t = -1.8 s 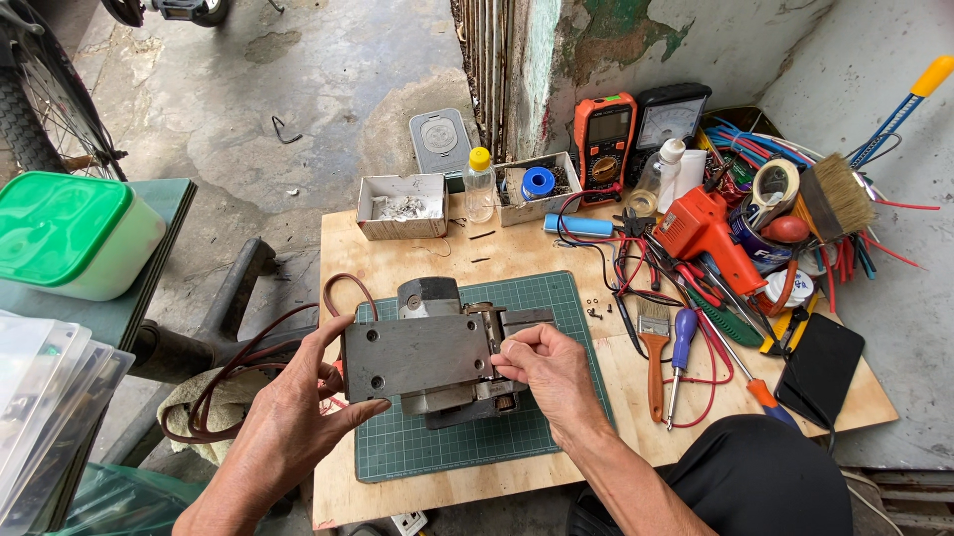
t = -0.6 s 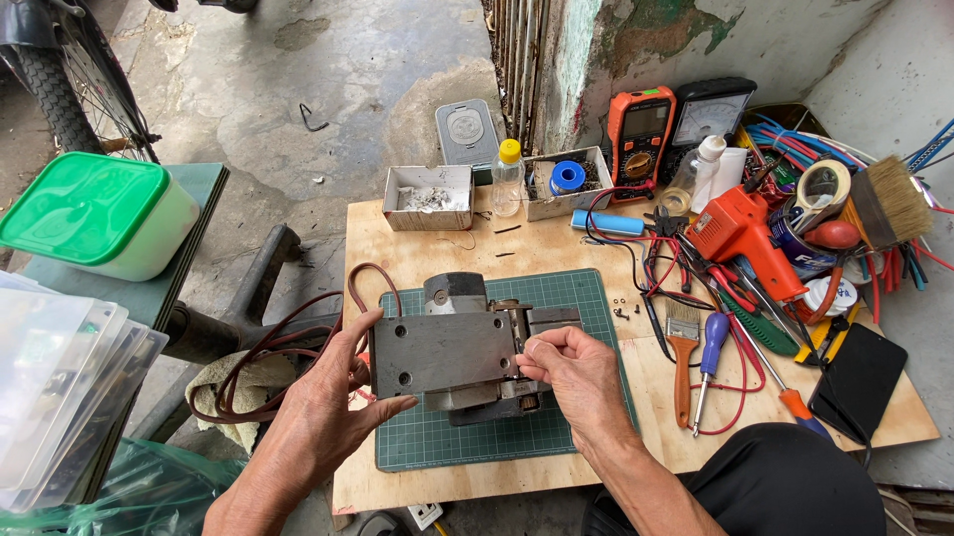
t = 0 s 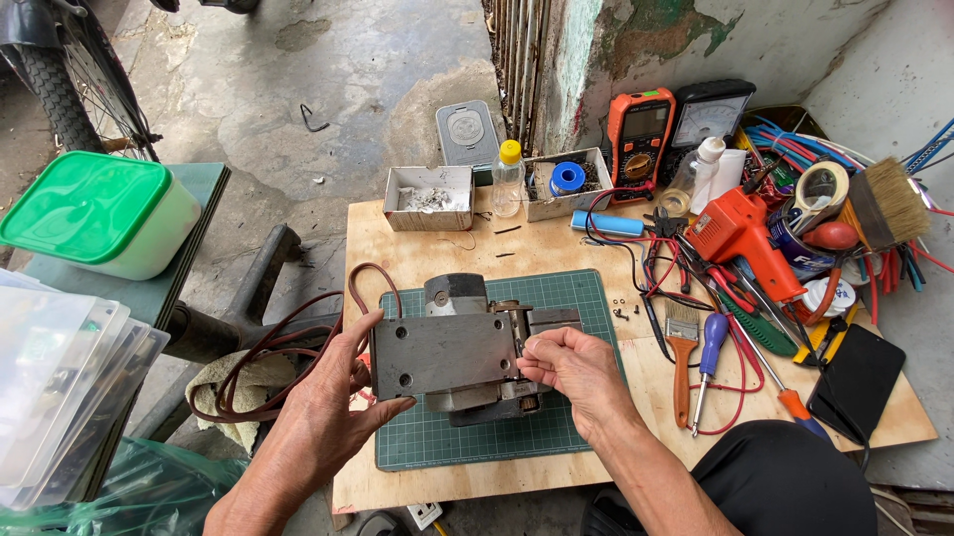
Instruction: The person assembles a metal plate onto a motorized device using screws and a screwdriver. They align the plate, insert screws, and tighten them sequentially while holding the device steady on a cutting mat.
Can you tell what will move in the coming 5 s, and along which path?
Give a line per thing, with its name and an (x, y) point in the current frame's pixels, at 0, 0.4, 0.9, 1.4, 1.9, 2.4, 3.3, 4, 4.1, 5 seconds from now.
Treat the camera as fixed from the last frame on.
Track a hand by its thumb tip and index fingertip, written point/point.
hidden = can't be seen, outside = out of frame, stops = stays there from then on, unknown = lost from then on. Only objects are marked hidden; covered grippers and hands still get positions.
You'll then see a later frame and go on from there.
gray metal plate with four holes: (444, 351) (442, 355) (443, 353) (442, 352) (442, 354) (443, 351) (442, 352) (426, 335) stops
gray electric planer: (480, 392) (479, 395) (480, 393) (479, 392) (479, 393) (480, 392) (478, 391) (455, 402) (453, 405) (524, 368)
small dark screw: hidden hidden hidden hidden hidden hidden hidden (427, 359) (419, 360) (404, 363)
right hand: (527, 344)/(529, 345) (526, 345)/(527, 346) (527, 343)/(527, 343) (529, 340)/(529, 341) (528, 343)/(527, 344) (525, 346)/(525, 346) (524, 347)/(522, 347) (432, 361)/(427, 349) (423, 365)/(421, 366) (413, 366)/(410, 368)

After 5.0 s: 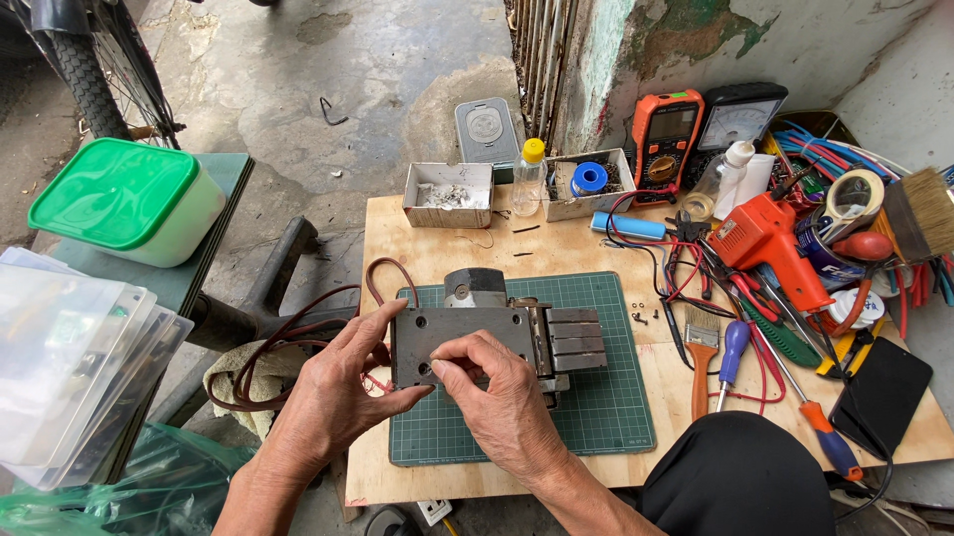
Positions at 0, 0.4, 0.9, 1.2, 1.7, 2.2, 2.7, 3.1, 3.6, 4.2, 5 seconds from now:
right hand: (437, 364)/(434, 365) (433, 366)/(426, 372) (430, 372)/(419, 372) (421, 372)/(437, 382) (417, 383)/(423, 381) (431, 372)/(430, 374) (420, 371)/(434, 378) (414, 377)/(424, 376) (424, 375)/(430, 382) (428, 381)/(429, 378) (427, 382)/(426, 370)

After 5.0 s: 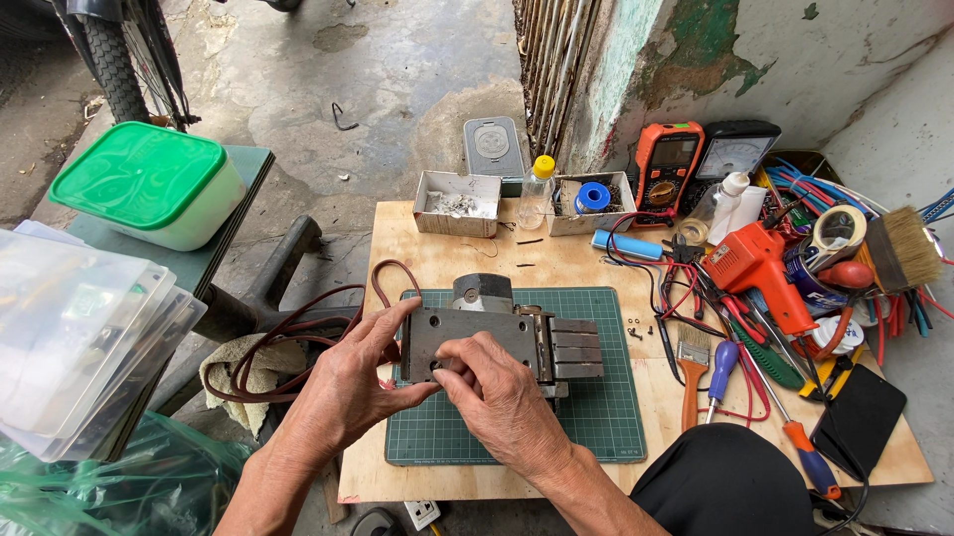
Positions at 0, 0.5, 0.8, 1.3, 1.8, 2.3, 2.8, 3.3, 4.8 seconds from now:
gray metal plate with four holes: (468, 326) (468, 326) (469, 322) (475, 345) (475, 341) (471, 336) (473, 338) (462, 335) (472, 337)
gray electric planer: (546, 375) (547, 376) (546, 372) (509, 387) (510, 383) (507, 379) (503, 382) (490, 384) (501, 386)
purple-handled screwdriver: (718, 386) (718, 386) (718, 386) (718, 386) (718, 386) (731, 372) (699, 306) (506, 347) (464, 398)
right hand: (439, 376)/(440, 364) (434, 371)/(446, 371) (432, 370)/(446, 364) (640, 321)/(647, 337) (646, 336)/(644, 325) (705, 385)/(715, 393) (637, 309)/(630, 294) (511, 342)/(526, 323) (489, 290)/(530, 287)

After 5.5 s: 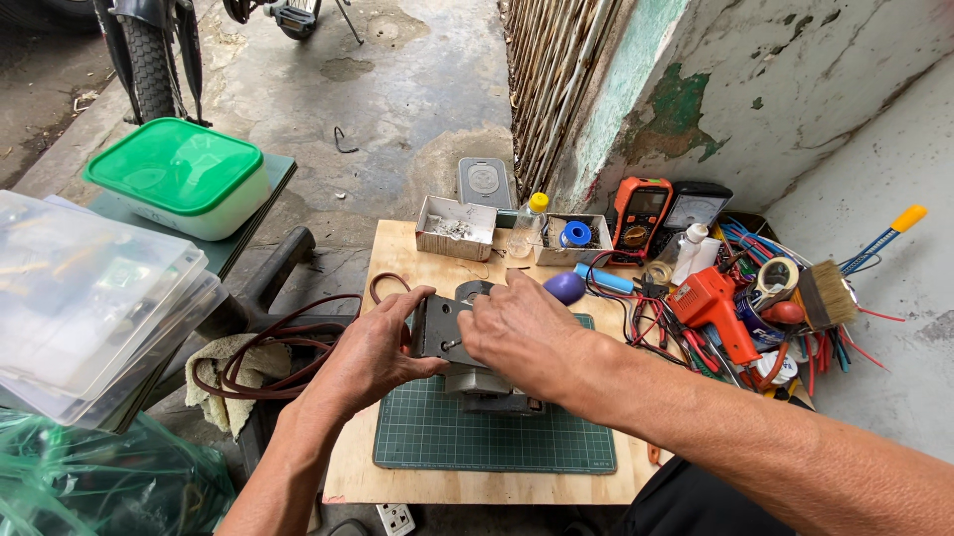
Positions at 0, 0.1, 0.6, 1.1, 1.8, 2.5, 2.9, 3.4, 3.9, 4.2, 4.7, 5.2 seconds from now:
gray metal plate with four holes: (444, 329) (446, 328) (447, 328) (443, 329) (449, 330) (450, 332) (451, 332) (456, 332) (497, 330) (502, 326) (497, 319) (496, 316)
gray electric planer: (489, 381) (491, 383) (489, 383) (487, 384) (488, 385) (490, 385) (490, 385) (497, 386) (535, 371) (543, 359) (535, 349) (533, 346)
purple-handled screwdriver: (555, 293) (571, 304) (578, 312) (574, 305) (580, 311) (583, 317) (585, 315) (462, 347) (649, 339) (621, 342) (623, 332) (605, 341)
right hand: (494, 331)/(485, 330) (500, 328)/(496, 334) (499, 334)/(495, 337) (488, 344)/(482, 325) (500, 344)/(502, 346) (482, 344)/(496, 337) (483, 344)/(493, 332) (479, 344)/(494, 343) (640, 352)/(636, 355) (612, 354)/(615, 359) (622, 347)/(617, 343) (611, 351)/(614, 348)

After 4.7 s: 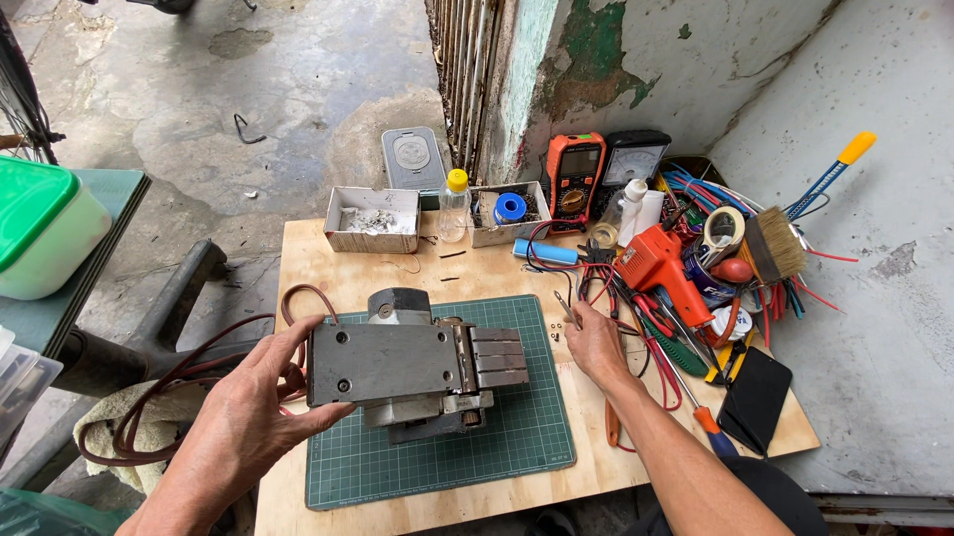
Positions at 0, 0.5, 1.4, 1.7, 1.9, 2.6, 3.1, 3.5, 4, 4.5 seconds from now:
gray metal plate with four holes: (385, 360) (378, 360) (348, 391) (348, 391) (348, 391) (348, 391) (348, 391) (348, 391) (348, 391) (356, 372)
gray electric planer: (423, 404) (414, 406) (369, 447) (369, 447) (369, 447) (369, 447) (369, 447) (369, 447) (369, 447) (383, 423)
purple-handled screwdriver: (569, 311) (554, 322) (410, 384) (413, 379) (422, 380) (411, 374) (418, 376) (420, 384) (415, 404) (417, 397)
small dark screw: hidden hidden (352, 329) (357, 329) (358, 310) (350, 308) (354, 306) (353, 303) (348, 338) (347, 332)
left hand: (344, 415)/(326, 324) (345, 413)/(324, 318) (346, 344)/(352, 326) (350, 320)/(354, 310) (348, 316)/(352, 310) (343, 310)/(354, 308) (343, 308)/(354, 306) (345, 310)/(349, 305) (266, 306)/(333, 323) (358, 411)/(329, 308)
right hand: (570, 327)/(565, 324) (561, 331)/(565, 328) (358, 327)/(361, 341) (359, 314)/(366, 324) (368, 307)/(365, 301) (352, 312)/(354, 306) (358, 312)/(361, 301) (361, 310)/(361, 304) (353, 339)/(355, 338) (355, 335)/(351, 327)

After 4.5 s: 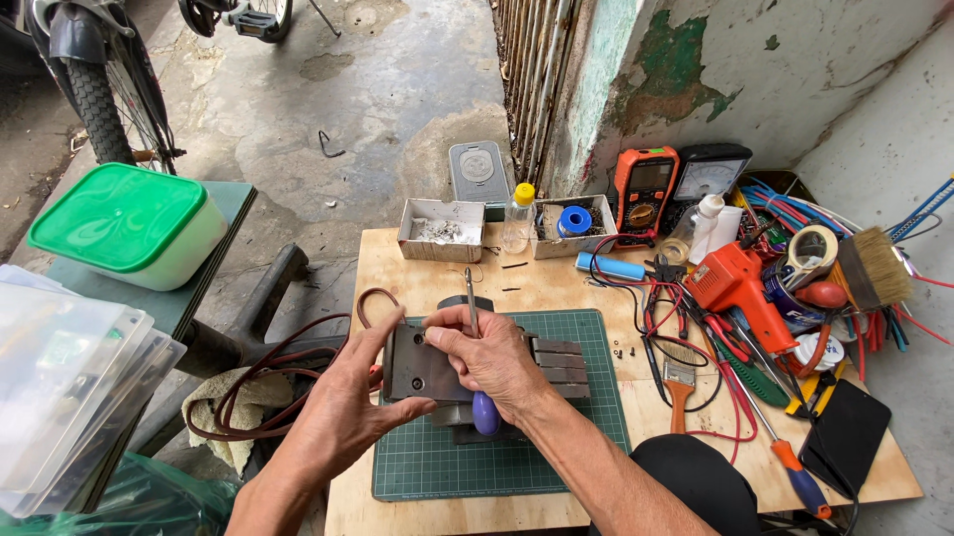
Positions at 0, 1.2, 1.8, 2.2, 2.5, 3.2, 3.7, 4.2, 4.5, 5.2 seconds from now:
gray metal plate with four holes: (435, 368) (422, 368) (410, 366) (403, 367) (396, 367) (396, 368) (396, 370) (397, 369) (400, 369) (436, 374)
gray electric planer: (462, 414) (455, 413) (451, 414) (442, 417) (434, 415) (424, 425) (420, 429) (425, 429) (431, 429) (455, 430)
purple-handled screwdriver: (483, 398) (447, 322) (413, 330) (421, 326) (411, 334) (420, 329) (429, 332) (422, 331) (424, 332) (449, 312)
left hand: (429, 406)/(407, 309) (429, 409)/(405, 324) (430, 407)/(399, 325) (428, 406)/(400, 322) (427, 407)/(407, 331) (427, 405)/(396, 314) (427, 407)/(397, 314) (428, 407)/(398, 314) (429, 408)/(396, 313) (419, 350)/(397, 318)
right hand: (428, 336)/(425, 328) (428, 334)/(433, 343) (422, 342)/(431, 337) (420, 339)/(432, 337) (430, 348)/(427, 338) (415, 334)/(429, 337) (418, 336)/(424, 326) (414, 332)/(431, 340) (413, 332)/(431, 340) (446, 328)/(447, 299)

